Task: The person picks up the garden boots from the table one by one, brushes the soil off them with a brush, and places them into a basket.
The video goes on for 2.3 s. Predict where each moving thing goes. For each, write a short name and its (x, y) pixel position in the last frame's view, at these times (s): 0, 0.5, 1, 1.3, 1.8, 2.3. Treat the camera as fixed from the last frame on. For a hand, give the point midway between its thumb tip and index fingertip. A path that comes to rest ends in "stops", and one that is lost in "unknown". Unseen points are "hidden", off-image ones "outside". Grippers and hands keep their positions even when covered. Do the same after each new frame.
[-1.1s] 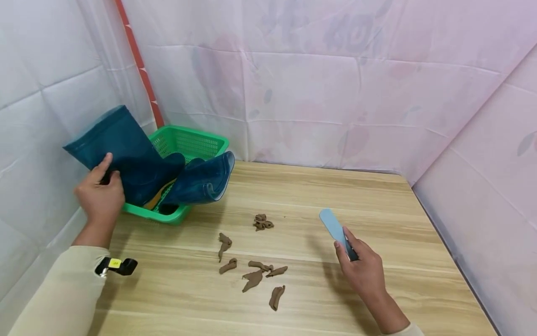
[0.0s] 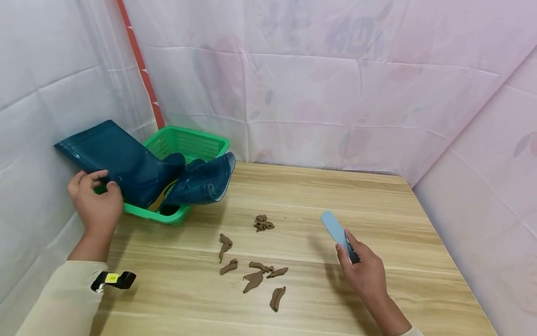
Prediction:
light blue brush: (338, 233) (341, 238) (352, 241) (358, 242) (366, 248) (368, 250)
left hand: (107, 179) (110, 185) (182, 226) (210, 242) (227, 252) (231, 253)
right hand: (349, 242) (354, 245) (364, 247) (372, 251) (382, 257) (382, 261)

